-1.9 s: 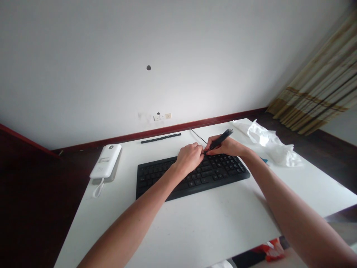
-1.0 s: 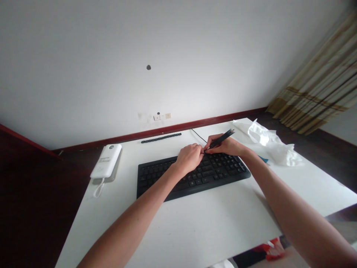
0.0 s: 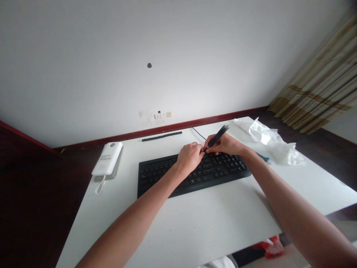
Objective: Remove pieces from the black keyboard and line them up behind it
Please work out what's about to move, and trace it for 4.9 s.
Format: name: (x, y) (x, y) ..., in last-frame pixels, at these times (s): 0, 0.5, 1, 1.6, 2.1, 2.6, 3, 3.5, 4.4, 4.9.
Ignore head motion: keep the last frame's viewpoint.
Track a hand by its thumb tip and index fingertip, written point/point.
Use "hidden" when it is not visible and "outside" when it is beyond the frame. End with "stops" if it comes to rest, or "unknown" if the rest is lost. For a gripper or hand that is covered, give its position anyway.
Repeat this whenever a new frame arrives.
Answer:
black wire keycap puller: (218, 136) (215, 134) (214, 132) (230, 122) (228, 121) (186, 130) (176, 136) (140, 142) stops
small black keycap: hidden hidden hidden hidden (186, 146) (186, 146) (186, 146) (186, 146) (185, 132) (184, 131)
left hand: (204, 152)/(202, 153) (204, 152)/(203, 154) (204, 153)/(203, 153) (216, 155)/(216, 153) unknown
right hand: (207, 152)/(206, 148) (205, 149)/(206, 146) (206, 149)/(207, 145) (213, 137)/(216, 133) (208, 138)/(211, 134) (189, 142)/(187, 138) (182, 143)/(177, 138) (189, 146)/(183, 143) (187, 132)/(184, 132) (187, 132)/(184, 132)

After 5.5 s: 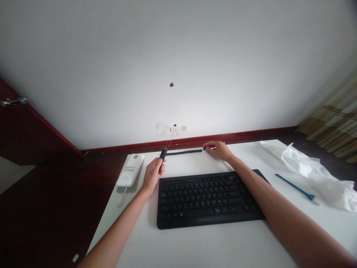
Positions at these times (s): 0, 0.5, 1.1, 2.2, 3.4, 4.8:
small black keycap: hidden hidden hidden hidden (223, 161) (207, 149)
right hand: (208, 149)/(204, 146) (209, 149)/(201, 146) (208, 149)/(202, 147) (207, 151)/(203, 148) (225, 162)/(221, 162) (208, 150)/(204, 147)

